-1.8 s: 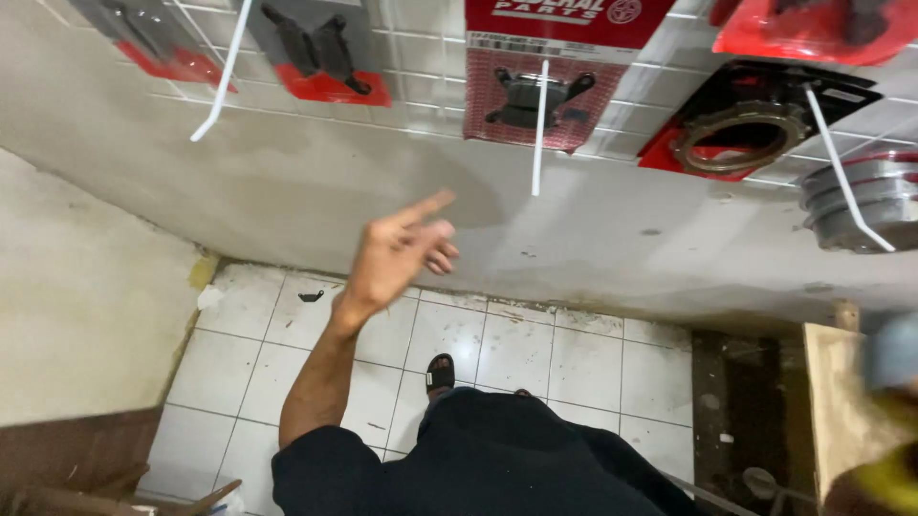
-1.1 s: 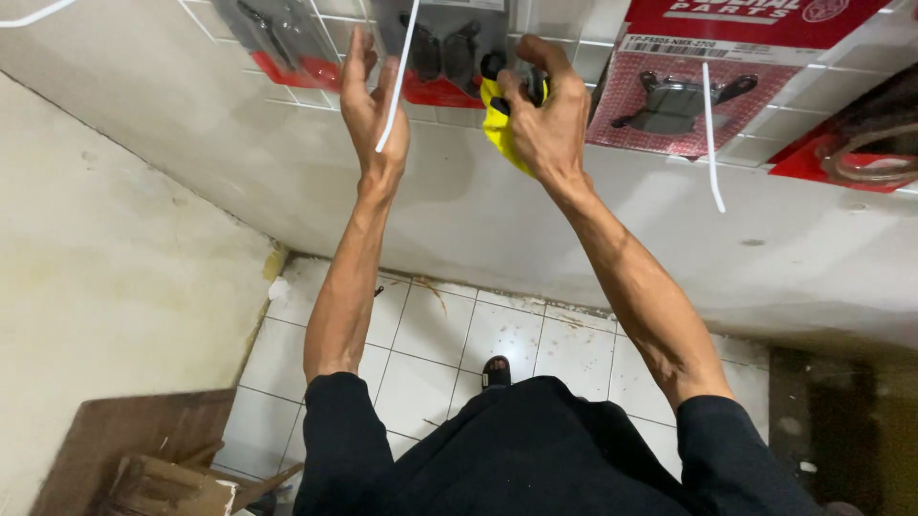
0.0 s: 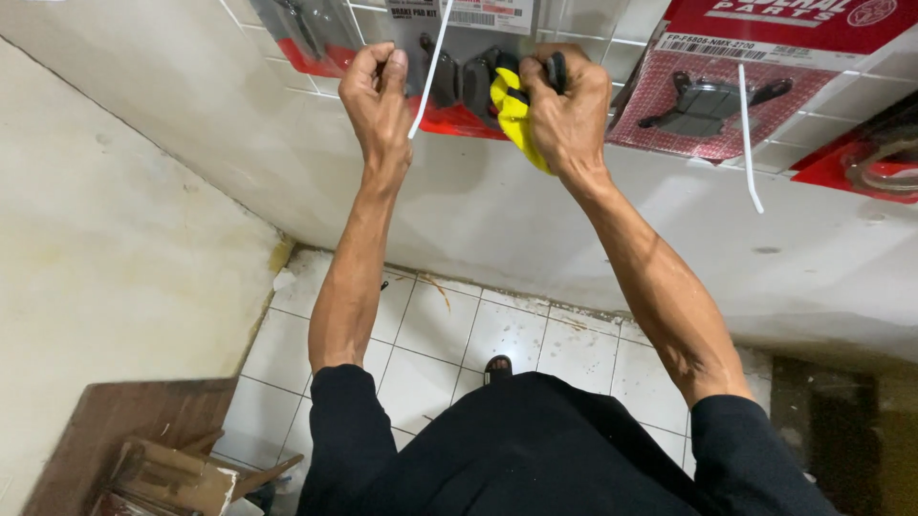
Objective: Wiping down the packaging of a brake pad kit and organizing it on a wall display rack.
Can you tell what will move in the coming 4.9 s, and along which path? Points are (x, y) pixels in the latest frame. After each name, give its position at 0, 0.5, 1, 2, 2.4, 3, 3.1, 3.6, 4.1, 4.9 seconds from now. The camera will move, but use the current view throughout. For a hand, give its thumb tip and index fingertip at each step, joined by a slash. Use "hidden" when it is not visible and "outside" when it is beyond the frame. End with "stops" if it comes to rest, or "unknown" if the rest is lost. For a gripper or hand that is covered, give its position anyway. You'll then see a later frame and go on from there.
Yamaha brake pad kit package: (462, 50) (437, 123) (411, 191) (598, 304) (642, 317) (710, 328) (726, 336) (745, 355) (773, 348) (833, 432)
yellow and grey cloth: (519, 109) (510, 186) (499, 246) (724, 349) (774, 391) (897, 448) (815, 444) (711, 411) (767, 469) (823, 452)
left hand: (402, 56)/(408, 54) (376, 131)/(379, 129) (347, 192)/(357, 192) (533, 281)/(563, 275) (570, 289)/(601, 284) (624, 293)/(662, 296) (641, 302)/(683, 308) (669, 320)/(696, 329) (676, 308)/(720, 319) (754, 457)/(785, 434)
right hand: (528, 67)/(525, 71) (511, 145)/(508, 145) (494, 203)/(488, 202) (775, 303)/(721, 299) (878, 411)/(802, 346) (887, 464)/(889, 430) (785, 463)/(766, 428) (686, 420)/(724, 376) (821, 476)/(788, 441) (753, 435)/(768, 434)

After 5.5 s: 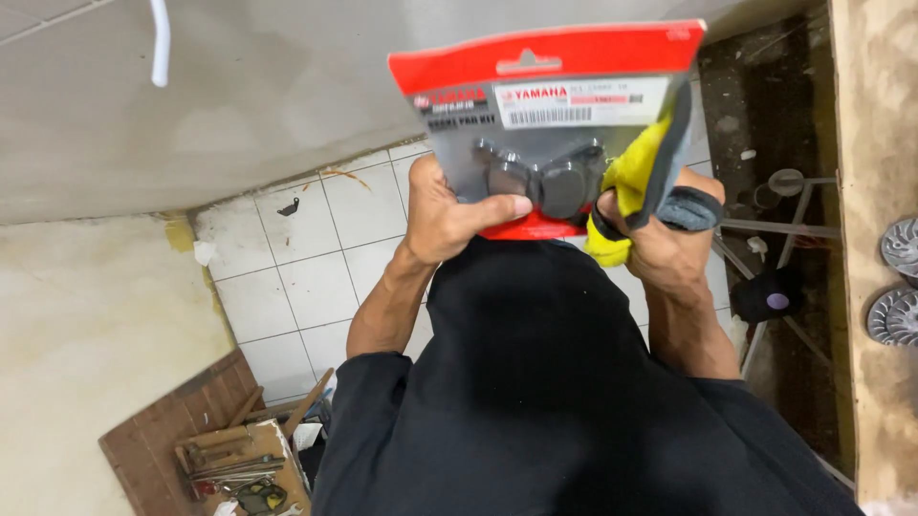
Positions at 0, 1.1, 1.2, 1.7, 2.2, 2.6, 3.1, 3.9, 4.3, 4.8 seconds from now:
Yamaha brake pad kit package: (539, 136) (504, 123) (506, 120) (502, 122) (529, 116) (488, 95) (501, 96) (540, 96) (488, 71) (506, 80)
yellow and grey cloth: (648, 179) (617, 151) (615, 148) (608, 149) (527, 173) (518, 181) (524, 193) (496, 167) (488, 224) (522, 169)
left hand: (527, 207)/(520, 179) (503, 190)/(487, 158) (496, 182)/(486, 157) (435, 146)/(473, 138) (442, 144)/(497, 124) (425, 141)/(463, 125) (455, 187)/(506, 134) (472, 150)/(472, 101) (443, 132)/(441, 102) (415, 148)/(465, 110)
right hand: (596, 199)/(623, 208) (581, 160)/(596, 179) (582, 154)/(600, 178) (584, 152)/(598, 155) (549, 218)/(545, 160) (507, 225)/(514, 149) (535, 223)/(523, 149) (496, 200)/(491, 138) (485, 251)/(469, 180) (534, 198)/(522, 123)

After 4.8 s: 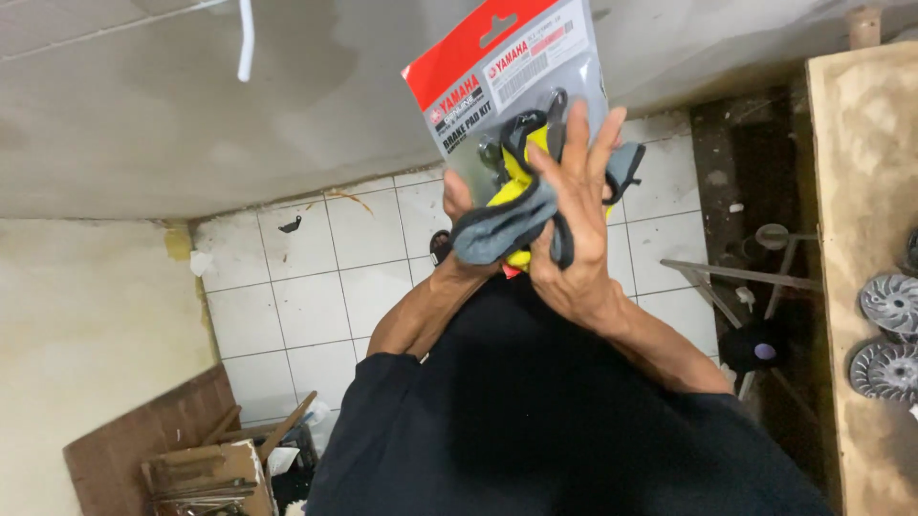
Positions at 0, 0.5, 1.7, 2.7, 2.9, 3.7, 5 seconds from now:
Yamaha brake pad kit package: (516, 115) (509, 115) (500, 107) (495, 102) (482, 121) (447, 110) (519, 116)
yellow and grey cloth: (528, 193) (510, 203) (486, 210) (501, 216) (524, 144) (539, 211) (499, 214)
left hand: (428, 169)/(476, 138) (465, 181)/(533, 131) (454, 166)/(507, 131) (430, 178)/(494, 135) (408, 179)/(473, 121) (354, 175)/(400, 116) (439, 184)/(493, 148)
right hand: (538, 220)/(531, 152) (526, 196)/(531, 142) (481, 216)/(465, 171) (482, 236)/(463, 185) (514, 170)/(505, 110) (517, 248)/(500, 200) (492, 212)/(467, 177)

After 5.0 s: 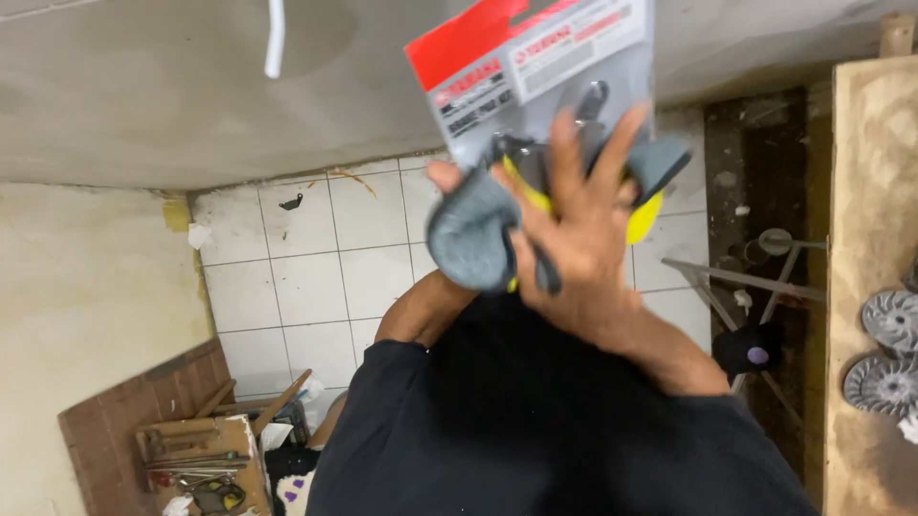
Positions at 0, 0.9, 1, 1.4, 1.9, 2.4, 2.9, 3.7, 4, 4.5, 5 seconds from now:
Yamaha brake pad kit package: (545, 107) (461, 101) (466, 111) (504, 109) (506, 114) (462, 106) (509, 134) (519, 140) (499, 124) (511, 138) (517, 131)
yellow and grey cloth: (524, 212) (600, 185) (661, 142) (541, 175) (536, 229) (593, 195) (588, 186) (595, 208) (604, 177) (634, 162) (622, 192)
left hand: (456, 174)/(515, 140) (359, 161)/(443, 90) (374, 176)/(439, 118) (433, 185)/(509, 162) (412, 174)/(500, 147) (368, 162)/(435, 98) (527, 194)/(517, 160) (547, 203)/(540, 173) (529, 189)/(511, 152) (552, 195)/(513, 164) (547, 182)/(511, 155)
right hand: (515, 210)/(493, 172) (653, 151)/(621, 147) (627, 182)/(615, 182) (540, 197)/(537, 164) (504, 255)/(503, 204) (561, 215)/(559, 163) (576, 180)/(596, 161) (587, 197)/(604, 204) (598, 170)/(598, 149) (603, 161)/(620, 151) (607, 191)/(599, 184)

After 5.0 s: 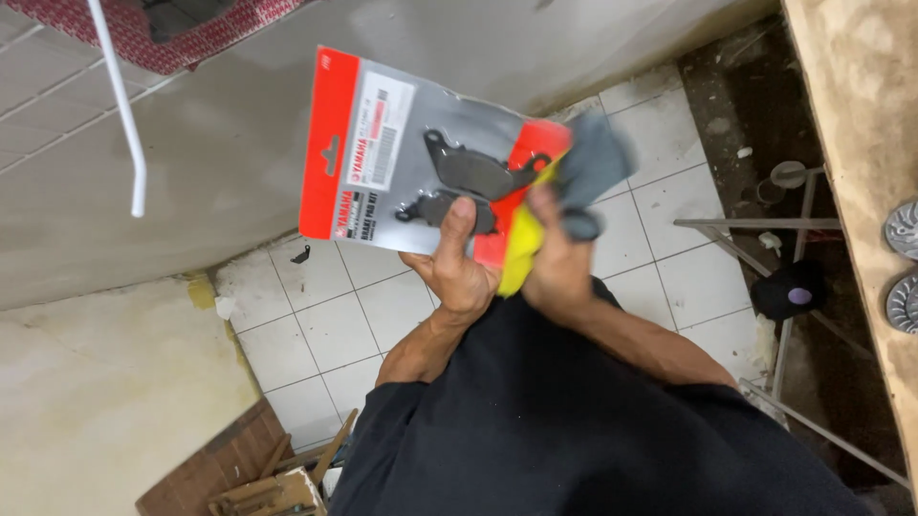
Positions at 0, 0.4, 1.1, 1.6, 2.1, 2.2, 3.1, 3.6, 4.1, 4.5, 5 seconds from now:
Yamaha brake pad kit package: (427, 161) (424, 169) (481, 173) (457, 152) (467, 155) (478, 160) (500, 176) (489, 171) (491, 167) (461, 153) (476, 156)
yellow and grey cloth: (567, 186) (594, 163) (596, 106) (584, 151) (600, 157) (600, 166) (604, 164) (603, 192) (602, 178) (593, 167) (599, 169)
left hand: (469, 200)/(428, 183) (467, 200)/(426, 186) (501, 234)/(497, 222) (504, 220)/(497, 206) (501, 219)/(487, 203) (505, 224)/(492, 211) (524, 236)/(519, 241) (513, 234)/(501, 228) (515, 233)/(508, 227) (498, 211)/(485, 193) (512, 213)/(502, 196)
right hand: (550, 189)/(544, 183) (560, 167)/(547, 176) (538, 156)/(575, 184) (542, 194)/(556, 208) (568, 212)/(573, 217) (567, 211)/(574, 214) (572, 166)/(579, 203) (565, 218)/(586, 217) (559, 199)/(584, 211) (547, 212)/(566, 214) (571, 205)/(591, 216)

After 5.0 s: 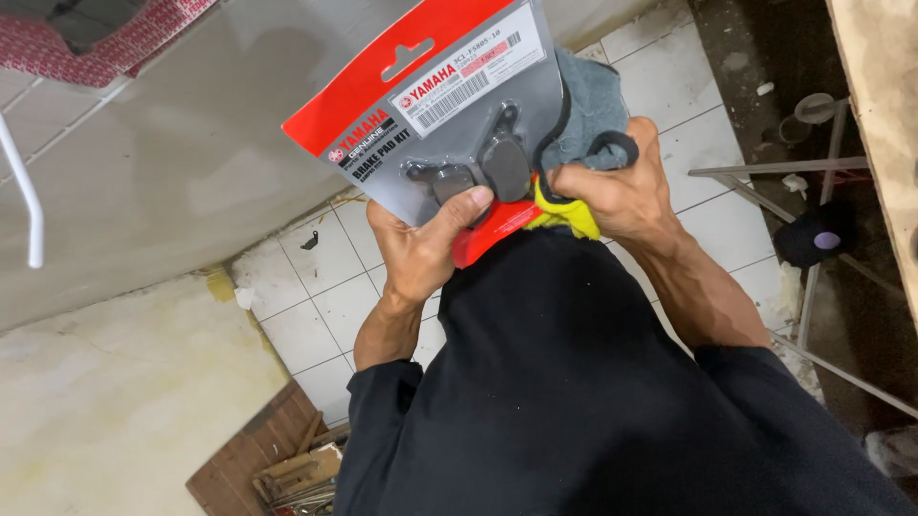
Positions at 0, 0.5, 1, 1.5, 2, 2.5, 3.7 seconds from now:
Yamaha brake pad kit package: (445, 132) (424, 130) (412, 135) (410, 130) (393, 124) (390, 131) (512, 164)
yellow and grey cloth: (585, 132) (575, 134) (589, 139) (602, 132) (585, 121) (592, 109) (620, 91)
left hand: (487, 192)/(474, 175) (470, 194)/(448, 168) (469, 181)/(414, 151) (469, 180)/(419, 156) (456, 167)/(405, 143) (452, 176)/(402, 147) (512, 227)/(512, 217)
right hand: (558, 175)/(580, 186) (518, 185)/(539, 165) (536, 158)/(552, 174) (532, 160)/(560, 160) (537, 132)/(541, 146) (541, 128)/(555, 147) (541, 118)/(578, 127)

